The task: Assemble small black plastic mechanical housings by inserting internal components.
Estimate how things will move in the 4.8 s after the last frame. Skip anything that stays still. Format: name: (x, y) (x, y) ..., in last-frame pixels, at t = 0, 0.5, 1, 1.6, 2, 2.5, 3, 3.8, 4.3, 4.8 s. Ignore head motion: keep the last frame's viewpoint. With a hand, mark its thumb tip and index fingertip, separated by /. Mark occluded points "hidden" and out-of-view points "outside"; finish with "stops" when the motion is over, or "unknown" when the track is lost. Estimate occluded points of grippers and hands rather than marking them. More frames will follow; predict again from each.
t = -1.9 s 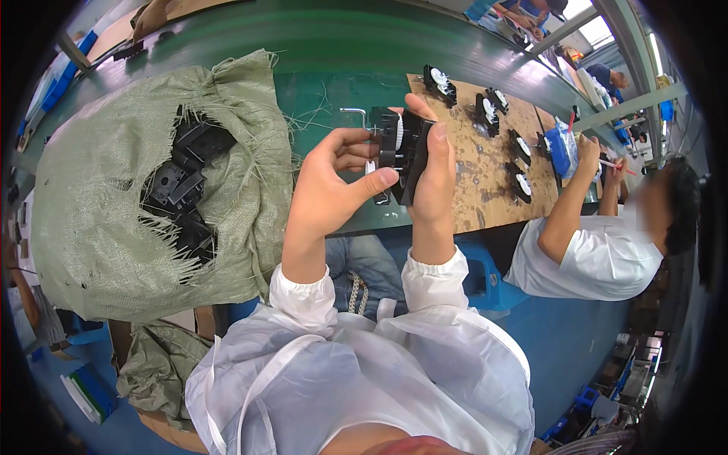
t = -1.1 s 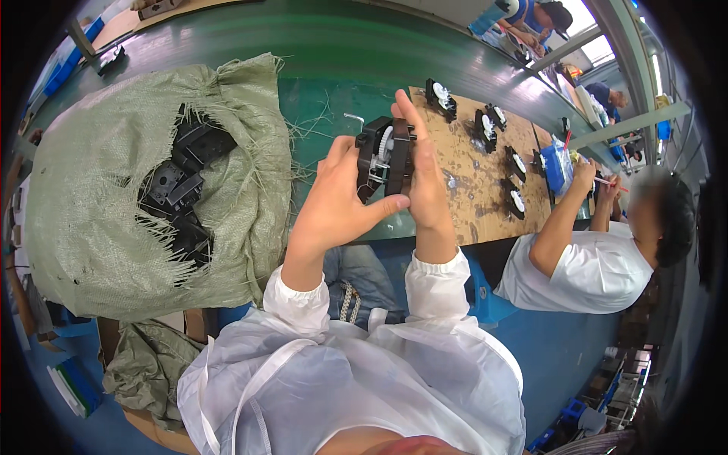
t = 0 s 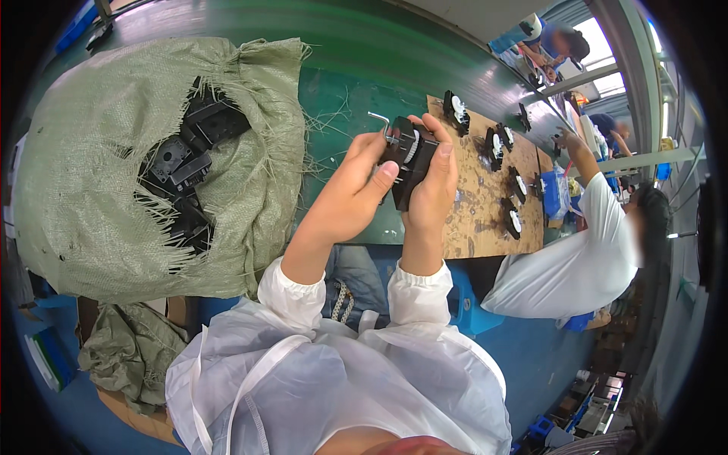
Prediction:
black gear mechanism with metal crank: (397, 150) (393, 159) (400, 163) (400, 157) (396, 157) (398, 157) (397, 157) (404, 164) (380, 148) (411, 61)
black plastic housing cover: (417, 165) (419, 171) (422, 175) (417, 174) (413, 172) (425, 169) (424, 169) (422, 172) (397, 151) (418, 57)
left hand: (400, 180)/(394, 138) (400, 190)/(389, 144) (404, 191)/(393, 144) (397, 183)/(391, 138) (390, 179)/(383, 133) (393, 178)/(383, 133) (393, 178)/(381, 132) (405, 184)/(394, 136) (389, 181)/(380, 145) (368, 150)/(358, 123)
right hand: (450, 145)/(423, 117) (447, 141)/(412, 120) (444, 142)/(409, 124) (438, 137)/(411, 130) (436, 138)/(413, 132) (458, 147)/(427, 126) (458, 150)/(425, 127) (442, 138)/(412, 124) (434, 132)/(415, 112) (440, 46)/(434, 49)

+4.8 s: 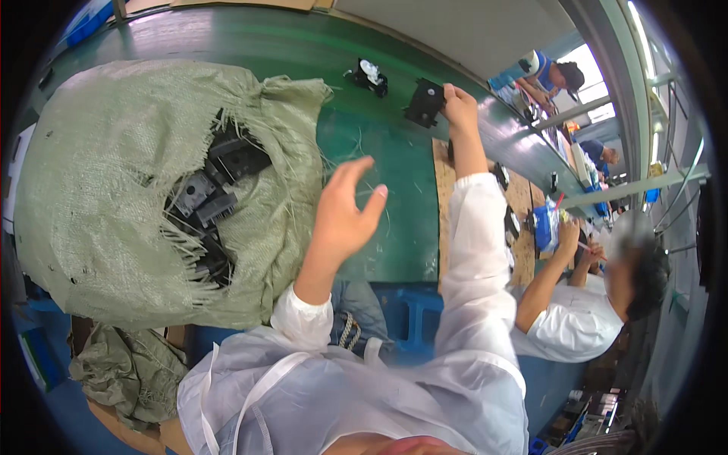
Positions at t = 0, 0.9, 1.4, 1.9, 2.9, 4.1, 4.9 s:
black gear mechanism with metal crank: (421, 105) (381, 101) (307, 102) stops
black plastic housing cover: (428, 101) (386, 96) (307, 95) stops
black gear mechanism with metal crank: (370, 77) (363, 108) (325, 197) (348, 262) (346, 182) (377, 190) (358, 186)
black plastic housing cover: hidden hidden hidden (277, 197) (408, 176) (410, 205) (385, 200)
left hand: (382, 195)/(373, 168) (381, 187)/(362, 153) (366, 222)/(319, 159) (372, 292)/(350, 202) (335, 176)/(335, 164) (380, 192)/(368, 177) (381, 209)/(370, 177)
right hand: (447, 89)/(441, 91) (370, 140)/(363, 75) (373, 182)/(341, 105) (331, 181)/(312, 163) (397, 183)/(394, 146) (397, 217)/(396, 170) (395, 236)/(397, 187)

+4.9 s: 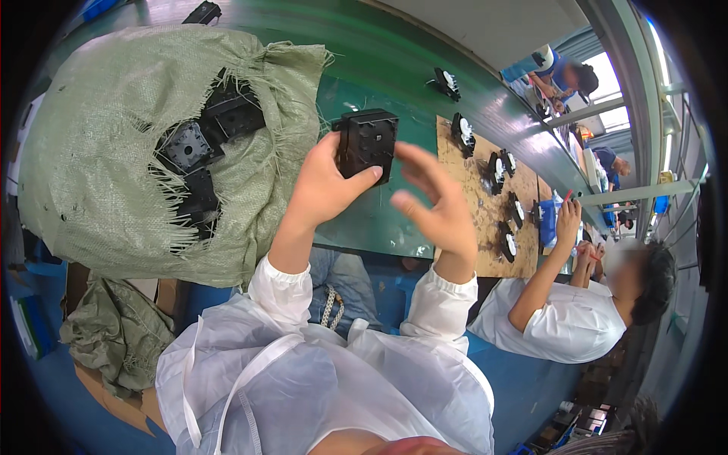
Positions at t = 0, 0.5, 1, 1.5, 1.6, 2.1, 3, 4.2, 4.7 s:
black gear mechanism with metal crank: (353, 143) (367, 142) (464, 97) (407, 60) (386, 50) (192, 6) stops
black plastic housing cover: (372, 144) (386, 143) (470, 92) (411, 55) (391, 45) (193, 3) stops
black gear mechanism with metal crank: (446, 84) (446, 84) (446, 84) (370, 37) (362, 35) (336, 129) (339, 219) (372, 155) (373, 157)
black plastic housing cover: (235, 116) (235, 116) (235, 116) (235, 116) (235, 116) (235, 116) (304, 72) (401, 144) (400, 148)
left hand: (376, 172)/(367, 140) (383, 172)/(377, 136) (392, 176)/(395, 149) (384, 167)/(388, 142) (379, 161)/(380, 133) (388, 162)/(365, 111) (400, 258)/(373, 149) (370, 157)/(355, 131) (376, 161)/(361, 135)
right hand: (388, 200)/(393, 148) (417, 118)/(400, 111) (469, 74)/(477, 77) (393, 69)/(387, 28) (392, 73)/(388, 26) (385, 162)/(387, 78) (310, 79)/(298, 98) (395, 181)/(389, 144) (393, 187)/(391, 145)

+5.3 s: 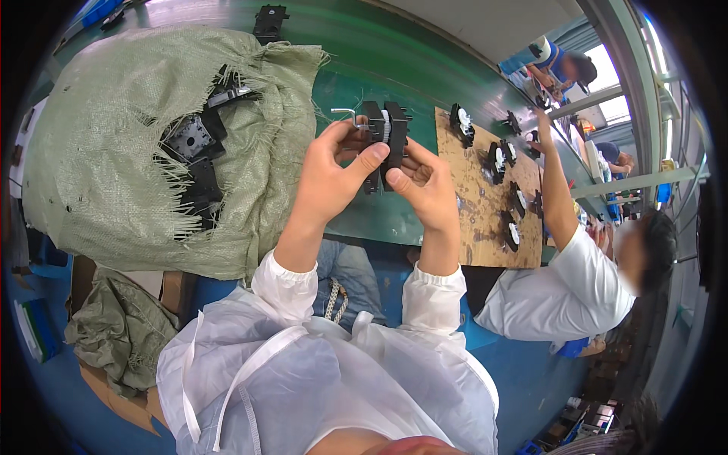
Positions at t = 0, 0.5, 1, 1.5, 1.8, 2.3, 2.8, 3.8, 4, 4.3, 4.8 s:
black gear mechanism with metal crank: (374, 139) (359, 133) (373, 143) (382, 117) (381, 123) (381, 11) (237, 11) stops
black plastic housing cover: (395, 139) (378, 132) (389, 141) (391, 111) (390, 113) (394, 22) (250, 4) stops
black gear mechanism with metal crank: (512, 123) (512, 123) (512, 123) (512, 123) (512, 123) (512, 123) (512, 123) (362, 91) (368, 112) (334, 130) (266, 163)
black plastic housing cover: (230, 94) (230, 94) (230, 94) (230, 94) (230, 94) (230, 94) (230, 94) (230, 94) (230, 94) (230, 94) (273, 62)
left hand: (382, 154)/(372, 134) (387, 166)/(376, 137) (392, 185)/(390, 149) (395, 174)/(388, 138) (393, 172)/(389, 135) (378, 151)/(371, 123) (402, 186)/(405, 162) (384, 145)/(361, 109) (395, 153)/(368, 110) (376, 184)/(335, 102) (300, 179)/(310, 101)
right hand: (384, 181)/(391, 139) (406, 154)/(405, 132) (426, 141)/(416, 122) (443, 131)/(441, 104) (448, 138)/(438, 110) (423, 40)/(413, 42) (439, 56)/(442, 53) (383, 122)/(381, 75) (391, 128)/(384, 83) (331, 88)/(324, 57) (292, 82)/(278, 70)

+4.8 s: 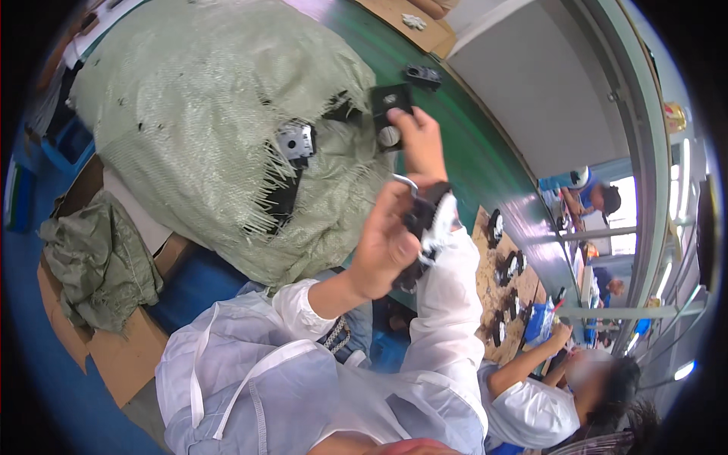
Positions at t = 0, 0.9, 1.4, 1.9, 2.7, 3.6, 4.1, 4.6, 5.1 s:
black gear mechanism with metal crank: (428, 231) (434, 212) (444, 221) (442, 218) (444, 221) (444, 222) (445, 221) (444, 220) (464, 232)
black plastic housing cover: (391, 116) (456, 213) (453, 221) (454, 221) (460, 223) (460, 227) (458, 226) (458, 224) (477, 235)
left hand: (417, 243)/(423, 176) (412, 186)/(412, 171) (428, 198)/(423, 174) (429, 198)/(422, 173) (434, 205)/(425, 179) (437, 210)/(424, 182) (441, 215)/(425, 184) (443, 237)/(443, 212) (438, 257)/(448, 231)
right hand: (393, 139)/(385, 120) (465, 217)/(465, 189) (452, 219)/(457, 189) (451, 219)/(452, 190) (459, 221)/(457, 194) (459, 224)/(455, 198) (451, 226)/(455, 200) (466, 225)/(470, 206) (495, 226)/(479, 204)

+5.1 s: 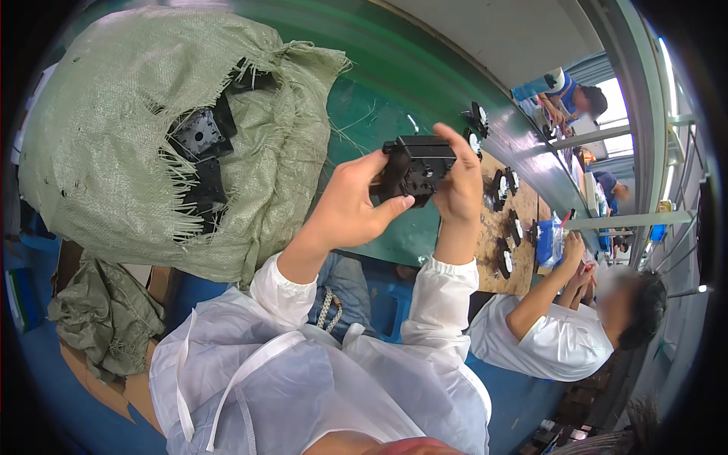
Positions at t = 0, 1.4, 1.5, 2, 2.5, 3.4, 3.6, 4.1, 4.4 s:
black gear mechanism with metal crank: (407, 168) (265, 2) stops
black plastic housing cover: (424, 168) outside stops
black gear mechanism with metal crank: (479, 119) (434, 87) (430, 87) (395, 129) (388, 153) (363, 140) (401, 158) (367, 138) (357, 131)
black plastic housing cover: hidden hidden hidden hidden hidden (308, 104) (314, 108) (344, 92) (401, 130)
left hand: (402, 203)/(405, 170) (390, 172)/(395, 150) (390, 173)/(394, 150) (393, 161)/(377, 120) (389, 219)/(349, 132) (378, 198)/(343, 126) (407, 209)/(379, 140) (383, 185)/(353, 124) (368, 168)/(342, 116)
right hand: (460, 150)/(435, 130) (433, 97)/(430, 64) (429, 99)/(425, 64) (398, 157)/(388, 82) (275, 90)/(275, 77) (315, 127)/(324, 107) (326, 124)/(337, 94) (357, 110)/(358, 89) (411, 141)/(409, 111)

